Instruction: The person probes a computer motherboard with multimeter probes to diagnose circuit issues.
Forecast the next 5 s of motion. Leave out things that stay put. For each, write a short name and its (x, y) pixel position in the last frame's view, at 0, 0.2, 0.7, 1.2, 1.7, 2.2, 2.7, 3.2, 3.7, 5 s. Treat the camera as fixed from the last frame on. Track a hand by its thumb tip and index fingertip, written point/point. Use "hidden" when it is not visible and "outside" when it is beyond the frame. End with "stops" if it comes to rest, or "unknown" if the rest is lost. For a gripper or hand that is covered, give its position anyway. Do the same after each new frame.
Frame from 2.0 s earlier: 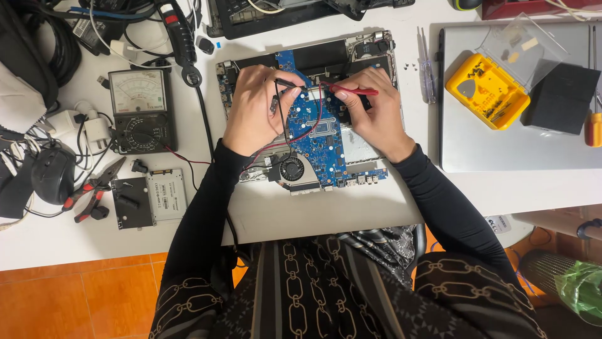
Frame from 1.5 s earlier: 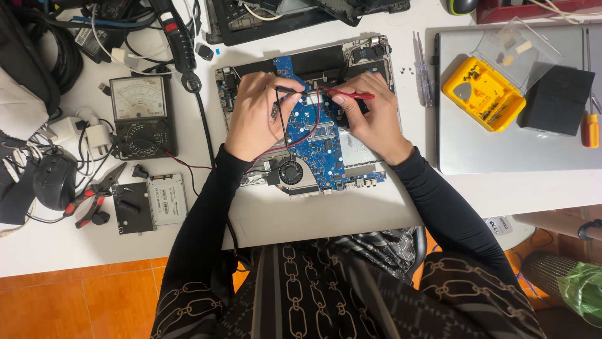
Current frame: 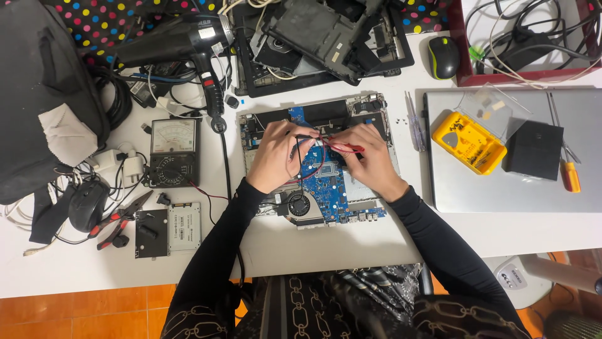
red multimeter probe: (343, 146) (344, 145) (345, 144) (345, 143) (349, 139) stops

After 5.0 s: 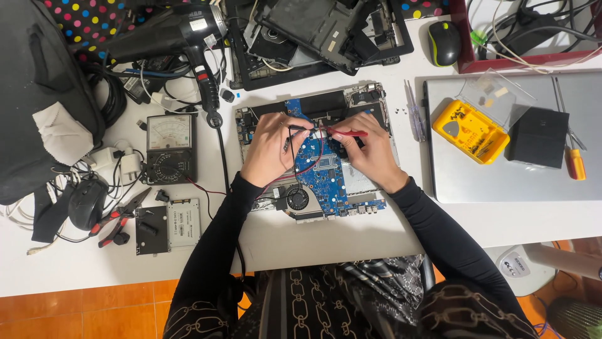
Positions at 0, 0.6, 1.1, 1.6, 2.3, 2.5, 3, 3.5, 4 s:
black multimeter probe: (298, 127) (300, 129) (298, 129) (298, 129) (299, 130) (299, 130) (300, 131) (304, 133) (308, 136)

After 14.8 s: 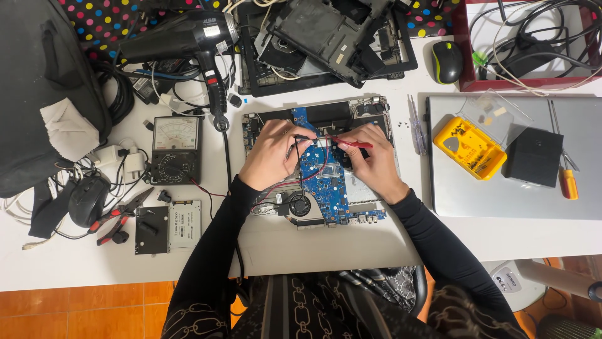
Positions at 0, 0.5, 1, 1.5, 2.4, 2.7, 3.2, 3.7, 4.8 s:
red multimeter probe: (352, 143) (351, 144) (351, 144) (351, 145) (349, 146) (349, 146) (348, 147) (348, 146) (365, 136)
right hand: (340, 145)/(342, 140) (339, 145)/(341, 141) (339, 146)/(341, 142) (339, 149)/(340, 142) (339, 149)/(339, 142) (339, 149)/(338, 142) (338, 151)/(337, 143) (338, 150)/(337, 144) (352, 137)/(348, 136)

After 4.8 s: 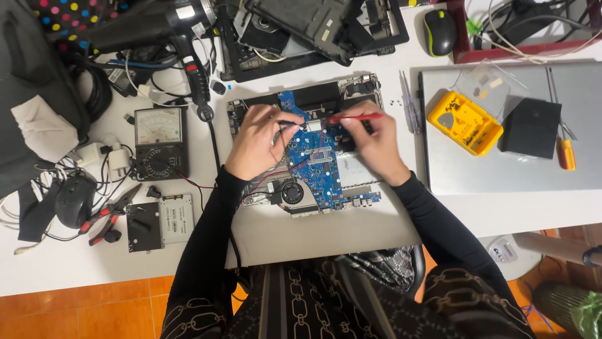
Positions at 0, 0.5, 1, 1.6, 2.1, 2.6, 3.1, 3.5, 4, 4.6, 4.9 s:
black multimeter probe: (288, 123) (264, 111) (273, 128) (259, 124) (263, 122) stops
red multimeter probe: (356, 118) (382, 100) (422, 228) (353, 271) (372, 172) (319, 113) (317, 124) (316, 126) (315, 128) stops
left hand: (296, 128)/(297, 120) (274, 113)/(274, 111) (283, 133)/(283, 133) (267, 124)/(270, 123) (270, 122)/(273, 120) stops
right hand: (343, 119)/(338, 118) (370, 102)/(372, 98) (445, 255)/(428, 237) (375, 287)/(356, 287) (366, 180)/(360, 165) (319, 115)/(315, 107) (314, 125)/(311, 125) (311, 128)/(311, 125) (311, 133)/(309, 129) stops

